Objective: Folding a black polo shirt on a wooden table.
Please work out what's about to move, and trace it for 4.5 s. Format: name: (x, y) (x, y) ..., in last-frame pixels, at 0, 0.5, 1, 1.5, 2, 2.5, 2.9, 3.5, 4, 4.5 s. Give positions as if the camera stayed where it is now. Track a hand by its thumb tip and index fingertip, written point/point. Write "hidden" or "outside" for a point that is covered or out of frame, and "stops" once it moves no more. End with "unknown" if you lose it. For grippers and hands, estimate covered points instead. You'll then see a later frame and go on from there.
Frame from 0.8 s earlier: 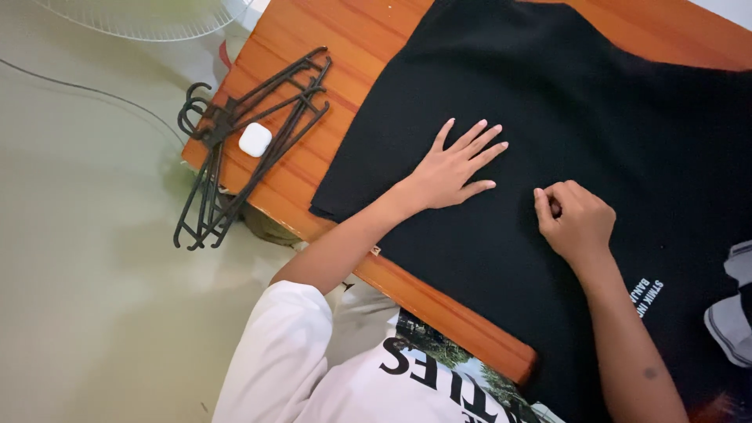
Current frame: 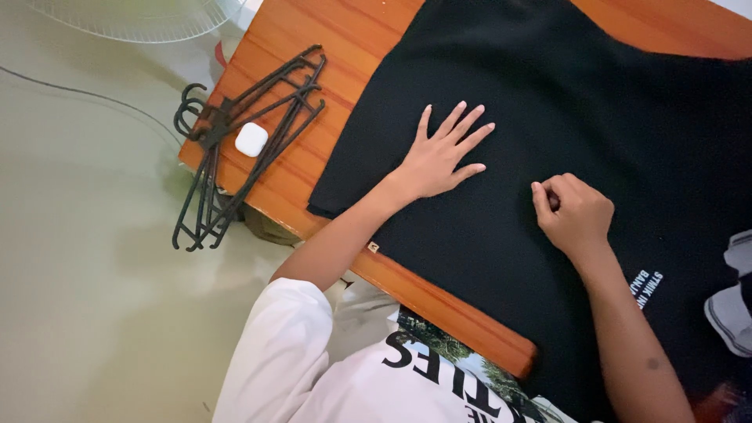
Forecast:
left hand: (482, 167)/(488, 124) (478, 164)/(487, 124) (426, 113)/(415, 74) (508, 247)/(527, 201) (436, 120)/(418, 77) (494, 196)/(504, 149) (447, 131)/(427, 84) (485, 178)/(492, 133) (463, 148)/(448, 98) (484, 178)/(490, 132)

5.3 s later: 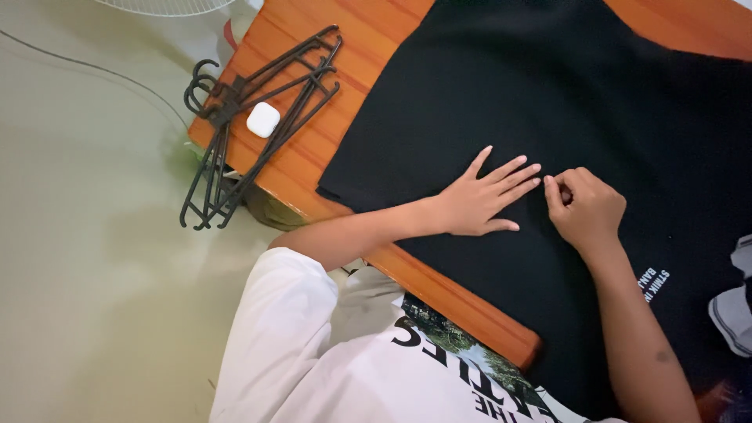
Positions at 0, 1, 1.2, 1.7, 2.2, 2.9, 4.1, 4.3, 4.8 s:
left hand: (516, 223)/(534, 178) (514, 224)/(536, 180) (491, 158)/(499, 114) (502, 178)/(503, 123) (492, 154)/(495, 107) (518, 224)/(537, 175) (520, 217)/(540, 175) (516, 199)/(535, 155) (455, 104)/(442, 60)

